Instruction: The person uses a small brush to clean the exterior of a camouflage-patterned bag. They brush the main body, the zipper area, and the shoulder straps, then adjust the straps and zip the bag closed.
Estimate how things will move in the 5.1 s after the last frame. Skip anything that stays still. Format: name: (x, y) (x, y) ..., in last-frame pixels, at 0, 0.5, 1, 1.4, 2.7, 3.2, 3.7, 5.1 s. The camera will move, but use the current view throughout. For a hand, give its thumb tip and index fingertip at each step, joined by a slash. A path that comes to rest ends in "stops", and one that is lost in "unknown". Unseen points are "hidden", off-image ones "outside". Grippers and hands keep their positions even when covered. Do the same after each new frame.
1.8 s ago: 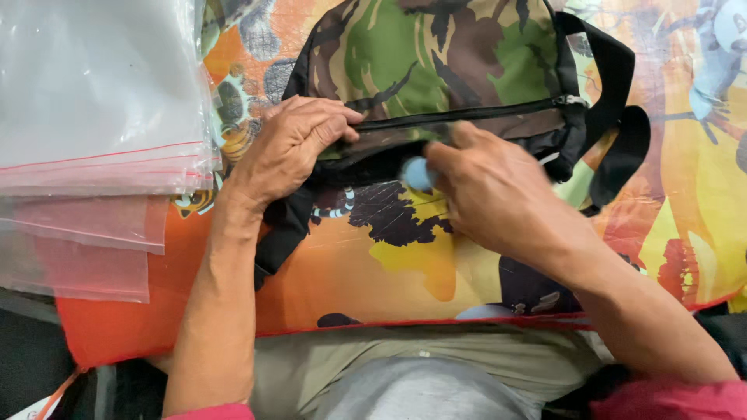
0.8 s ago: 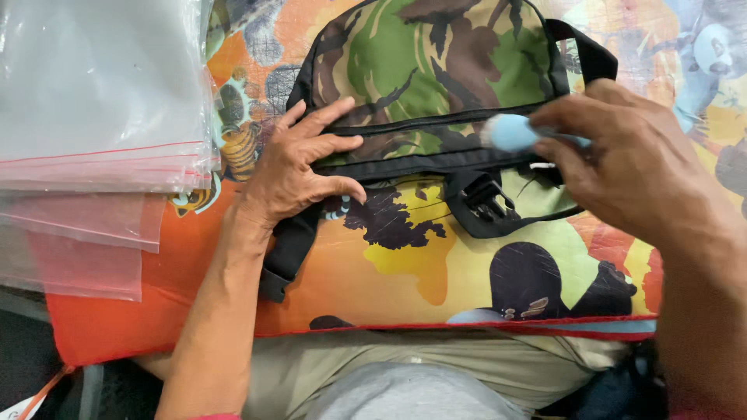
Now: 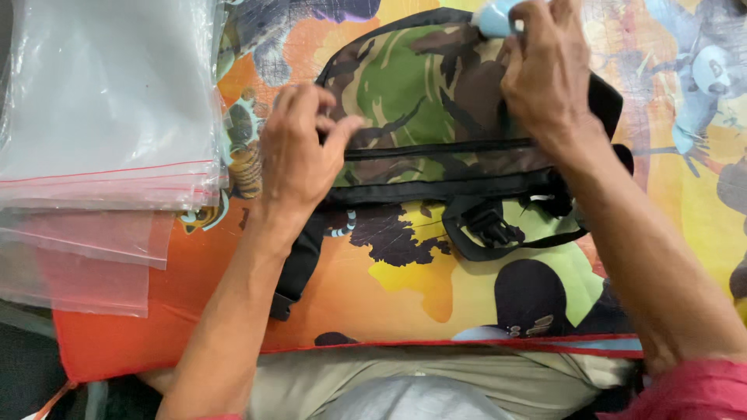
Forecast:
camouflage bag with black straps: (446, 111) (436, 107) (435, 113) (438, 111) (443, 120) (447, 118) (447, 118) (436, 122)
small light blue brush: (507, 23) (504, 40) (447, 1) hidden outside (598, 75) (593, 125) (693, 98)
left hand: (365, 121)/(334, 108) (346, 80)/(346, 54) (388, 111)/(378, 94) (380, 109)/(374, 96) (408, 102)/(386, 58) (476, 76)/(457, 20) (488, 88)/(457, 20) (476, 100)/(459, 45)
right hand: (512, 34)/(518, 18) (508, 59)/(514, 36) (467, 21)/outside (412, 41)/(387, 31) (549, 8)/(563, 12) (615, 77)/(589, 74) (601, 129)/(578, 120) (681, 114)/(695, 82)

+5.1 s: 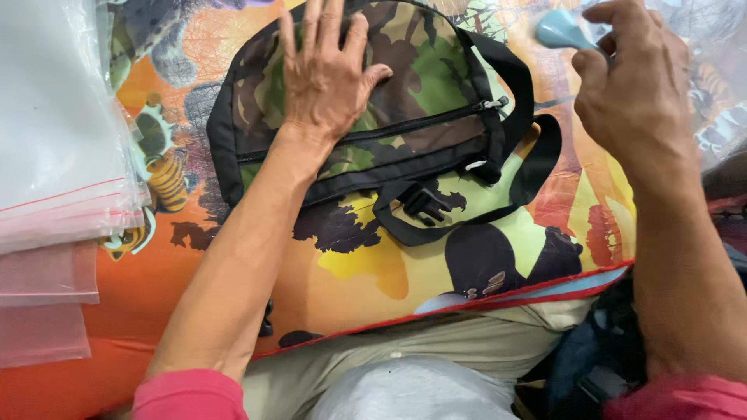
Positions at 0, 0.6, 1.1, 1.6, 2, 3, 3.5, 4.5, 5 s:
small light blue brush: (579, 40) (567, 75) stops
left hand: (391, 74)/(360, 19) (400, 182)/(405, 148) (375, 139)/(389, 131) (369, 123)/(405, 96) (408, 150)/(410, 145) (395, 115)/(403, 108) (403, 103)/(415, 99) (403, 111)/(398, 108) (391, 109)/(390, 114)
right hand: (576, 58)/(583, 24) (510, 84)/(524, 55) (574, 88)/(591, 63) (458, 205)/(495, 193) (449, 157)/(436, 147) (400, 153)/(406, 134) (391, 134)/(391, 131) (412, 236)/(426, 164) (388, 183)/(377, 151)

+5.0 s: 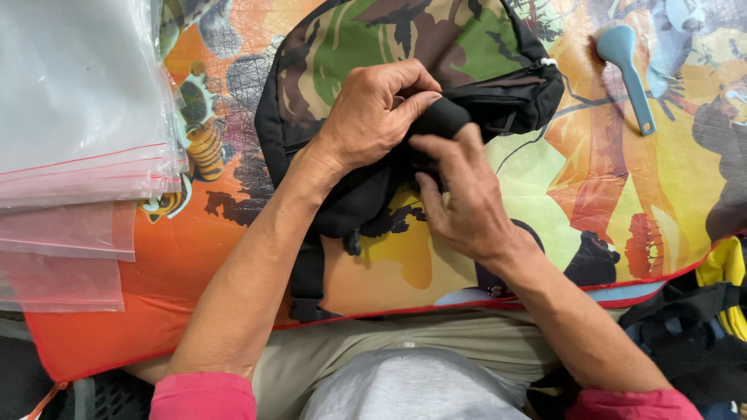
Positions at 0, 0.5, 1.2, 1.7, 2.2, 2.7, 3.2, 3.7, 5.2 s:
camouflage bag with black straps: (403, 84) (401, 82) (401, 64) (398, 69) (404, 59) (405, 56) (405, 60) (407, 55) (402, 46)
left hand: (437, 95)/(435, 100) (450, 104)/(433, 110) (394, 163)/(396, 74) (326, 127)/(345, 95) (322, 131)/(350, 75) (298, 124)/(308, 74) (297, 134)/(316, 82) (320, 141)/(321, 88) (290, 150)/(335, 86)
right hand: (426, 171)/(419, 138) (412, 173)/(399, 170) (417, 156)/(404, 133) (372, 197)/(349, 175) (387, 132)/(380, 116) (421, 146)/(429, 154) (332, 182)/(351, 166) (366, 138)/(392, 141) (354, 116)/(344, 74)

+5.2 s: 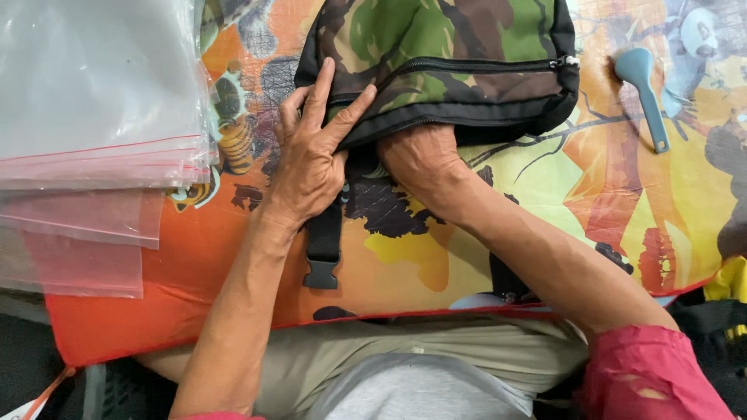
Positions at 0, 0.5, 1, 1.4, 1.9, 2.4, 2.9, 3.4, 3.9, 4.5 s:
camouflage bag with black straps: (438, 56) (438, 64) (443, 68) stops
left hand: (323, 149)/(373, 90) (332, 152)/(385, 109) (369, 135)/(367, 100) (342, 109)/(363, 99) (375, 159)/(367, 113) (362, 143)/(370, 129) (364, 142)/(364, 121) (364, 121)/(360, 121) (354, 137)/(362, 117) (385, 149)/(386, 129)
right hand: (384, 121)/(378, 80) (406, 135)/(390, 105) (396, 175)/(412, 175) (316, 271)/(304, 236) (397, 221)/(391, 200) (433, 137)/(422, 142) (391, 151)/(396, 120) (383, 149)/(400, 123) (456, 113)/(449, 102) (448, 141)/(447, 123)

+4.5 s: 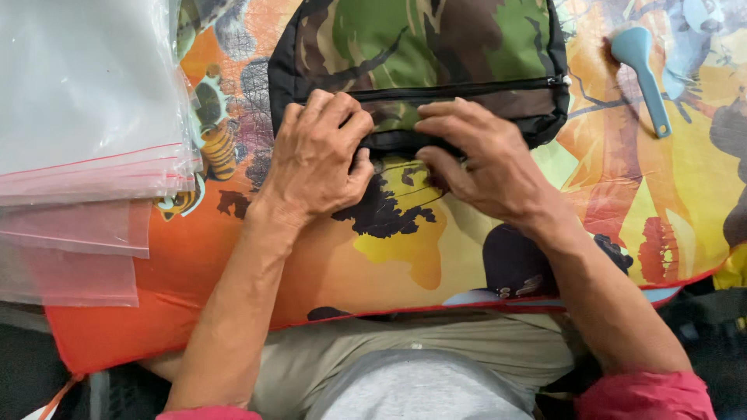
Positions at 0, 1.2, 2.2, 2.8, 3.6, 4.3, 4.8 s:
left hand: (363, 153)/(362, 132) (481, 147)/(481, 134) (299, 170)/(289, 123) (295, 163)/(287, 152) (366, 161)/(351, 142) (489, 103)/(488, 117) (499, 126)/(504, 124)
right hand: (425, 143)/(423, 124) (521, 144)/(532, 110) (349, 129)/(354, 133) (350, 120)/(344, 113) (523, 137)/(573, 106) (534, 149)/(538, 142) (526, 146)/(543, 141)

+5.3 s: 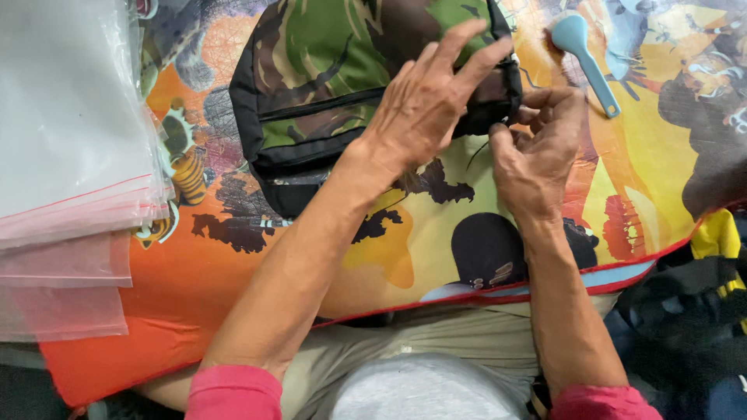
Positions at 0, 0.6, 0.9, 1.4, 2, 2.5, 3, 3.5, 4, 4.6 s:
camouflage bag with black straps: (373, 72) (423, 91) (296, 85) (340, 106) (349, 94) (350, 94) (350, 91) (348, 97) (351, 95) (354, 96)
left hand: (451, 92)/(507, 51) (389, 21)/(353, 21) (224, 176)/(196, 184) (289, 244)/(258, 213) (291, 216)/(281, 193) (300, 215)/(279, 200) (299, 219)/(276, 199) (305, 201)/(277, 197) (266, 204)/(279, 186) (285, 207)/(289, 188)
right hand: (502, 126)/(529, 104) (442, 142)/(458, 133) (444, 128)/(427, 104) (477, 123)/(448, 77) (331, 197)/(327, 185) (321, 205)/(313, 199) (323, 209)/(306, 198) (326, 230)/(323, 218) (301, 220)/(300, 210) (316, 204)/(322, 208)

